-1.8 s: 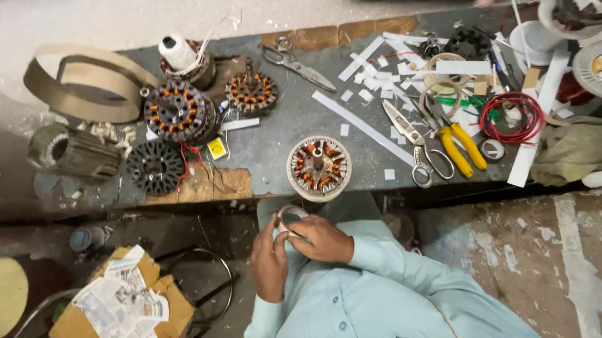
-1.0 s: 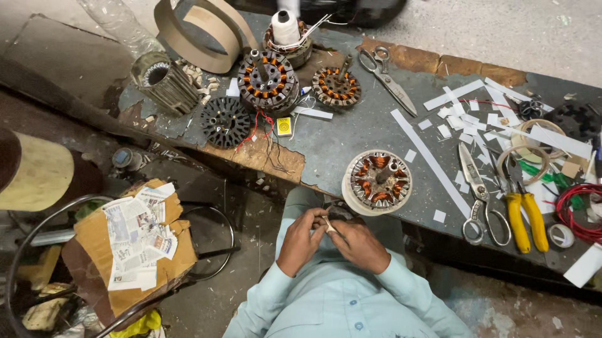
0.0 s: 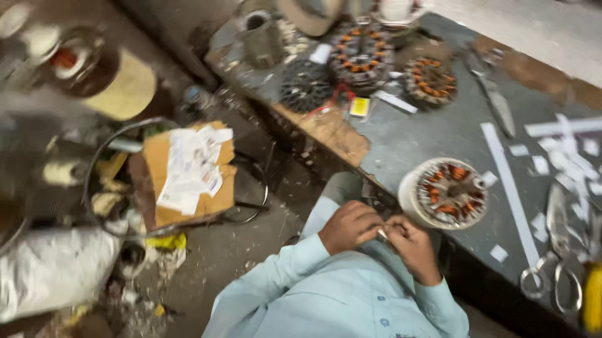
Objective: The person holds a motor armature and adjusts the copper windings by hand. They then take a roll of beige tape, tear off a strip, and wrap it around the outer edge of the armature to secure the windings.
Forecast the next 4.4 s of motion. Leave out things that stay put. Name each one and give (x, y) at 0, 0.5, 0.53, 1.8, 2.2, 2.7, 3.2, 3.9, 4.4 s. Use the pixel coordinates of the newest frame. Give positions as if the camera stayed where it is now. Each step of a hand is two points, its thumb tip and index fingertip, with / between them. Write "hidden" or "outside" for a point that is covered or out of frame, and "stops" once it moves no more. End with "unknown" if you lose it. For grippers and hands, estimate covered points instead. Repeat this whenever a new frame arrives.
beige masking tape roll: (384, 230) (384, 224) (384, 224) (390, 238) (413, 257) (411, 286) (424, 296) (448, 291) (508, 335)
left hand: (378, 230)/(377, 220) (376, 226)/(376, 214) (377, 227)/(377, 215) (382, 234)/(380, 228) (373, 241)/(359, 227) (364, 270)/(390, 274) (371, 269)/(384, 265) (429, 294)/(458, 277) (418, 284)/(413, 265)
right hand: (386, 228)/(384, 227) (388, 225)/(385, 223) (388, 225)/(385, 223) (392, 234)/(388, 235) (413, 266)/(413, 251) (406, 307)/(415, 280) (418, 317)/(420, 305) (429, 317)/(440, 298) (482, 333)/(496, 337)

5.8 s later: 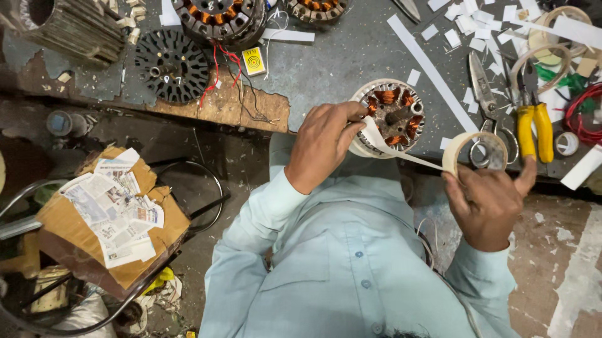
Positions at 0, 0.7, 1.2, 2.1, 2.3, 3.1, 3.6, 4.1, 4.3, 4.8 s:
beige masking tape roll: (475, 157) (481, 132) (489, 139) (461, 114) (438, 152) (432, 170) (480, 146) (482, 102) (468, 111) (456, 145)
copper-wound motor armature on white round base: (388, 117) (385, 114) (385, 113) (375, 111) (378, 107) (372, 121) (372, 125) (380, 124) (381, 125) (389, 108)
left hand: (362, 126)/(359, 110) (379, 148)/(363, 118) (375, 148)/(356, 119) (337, 111)/(338, 77) (340, 91)/(350, 63) (369, 181)/(368, 155) (368, 171)/(370, 157) (359, 162)/(333, 135) (346, 140)/(344, 104) (371, 170)/(375, 149)
right hand: (446, 175)/(456, 172) (451, 154)/(466, 149) (466, 162)/(477, 149) (437, 143)/(445, 130) (424, 186)/(432, 170) (421, 208)/(425, 189) (451, 168)/(458, 153) (449, 123)/(462, 118) (445, 136)/(452, 121) (436, 182)/(452, 167)

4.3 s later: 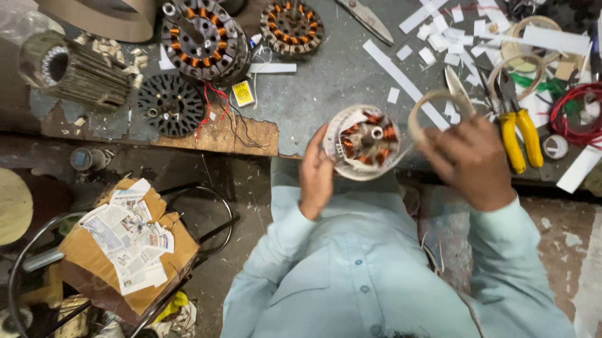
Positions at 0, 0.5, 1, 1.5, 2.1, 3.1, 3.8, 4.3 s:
beige masking tape roll: (441, 119) (434, 151) (427, 159) (448, 135) (421, 145) (423, 165) (434, 134) (434, 133)
copper-wound motor armature on white round base: (365, 140) (367, 124) (360, 134) (358, 137) (359, 142) (356, 144) (363, 137) (359, 134)
left hand: (333, 156)/(328, 124) (357, 183)/(355, 163) (365, 195)/(358, 168) (362, 186)/(354, 168) (322, 139)/(329, 111) (358, 187)/(353, 173) (329, 149)/(322, 121) (377, 195)/(373, 170)
right hand: (424, 145)/(428, 130) (419, 190)/(430, 174) (422, 198)/(434, 184) (427, 164)/(438, 156) (410, 185)/(413, 166) (423, 201)/(416, 185) (420, 162)/(415, 149) (418, 168)/(416, 152)

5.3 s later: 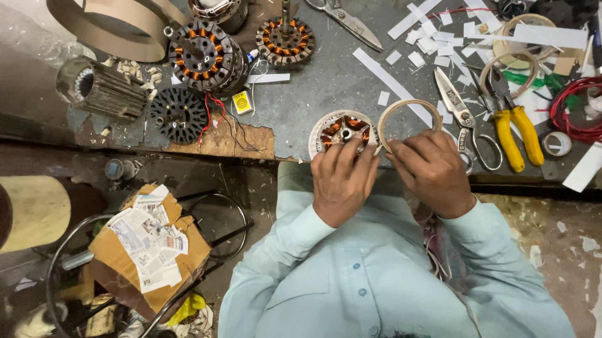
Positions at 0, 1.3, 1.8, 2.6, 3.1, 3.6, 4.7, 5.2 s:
beige masking tape roll: (409, 126) (406, 130) (467, 120) stops
copper-wound motor armature on white round base: (344, 140) (347, 141) (353, 145) (353, 159) (355, 160) (357, 163) (357, 170) (357, 170)
left hand: (376, 159)/(372, 143) (374, 164)/(375, 154) (373, 166)/(377, 143) (361, 187)/(354, 183) (363, 191)/(358, 185) (363, 194)/(366, 182) (367, 195)/(352, 179) (365, 193)/(361, 182)
right hand: (392, 156)/(393, 140) (390, 153)/(395, 154) (399, 166)/(402, 150) (383, 168)/(385, 163) (380, 179)/(387, 167) (381, 183)/(385, 176) (379, 186)/(369, 180) (380, 182)/(373, 181)

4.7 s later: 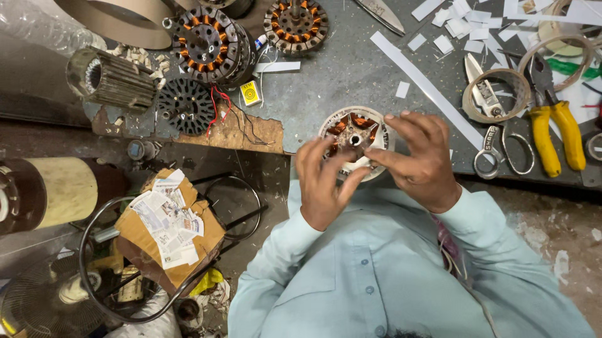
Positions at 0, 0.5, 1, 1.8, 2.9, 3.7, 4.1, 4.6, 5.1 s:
copper-wound motor armature on white round base: (356, 141) (356, 140) (352, 121) (340, 125) (344, 127) stops
left hand: (366, 169)/(350, 152) (364, 165)/(360, 154) (369, 179)/(303, 135) (352, 155)/(341, 152) (344, 158)/(338, 151) (358, 166)/(344, 151) (356, 160)/(350, 142) (356, 160)/(355, 147) (353, 161)/(355, 148)
right hand: (379, 158)/(369, 152) (381, 154)/(373, 153) (393, 125)/(386, 117) (363, 146)/(379, 102) (362, 157)/(362, 150) (358, 149)/(377, 108) (368, 150)/(378, 100) (368, 150)/(374, 137) (369, 145)/(361, 140)

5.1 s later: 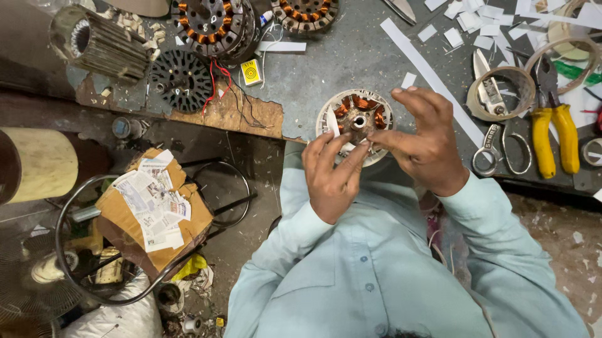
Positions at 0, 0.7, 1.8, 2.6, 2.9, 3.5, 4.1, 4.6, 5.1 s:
copper-wound motor armature on white round base: (356, 125) (357, 126) (345, 113) (349, 111) (354, 108) (349, 103) (348, 108) stops
left hand: (362, 157)/(365, 144) (358, 163)/(363, 148) (350, 144)/(342, 141) (356, 144)/(354, 132) (352, 156)/(337, 129) (360, 147)/(344, 135) (362, 147)/(344, 130) (352, 138)/(347, 130) (353, 139)/(349, 124)
right hand: (379, 141)/(372, 136) (381, 143)/(380, 139) (369, 134)/(386, 98) (369, 129)/(366, 126) (402, 110)/(409, 88) (381, 139)/(410, 100) (370, 135)/(385, 97) (364, 129)/(381, 97) (362, 133)/(359, 119)

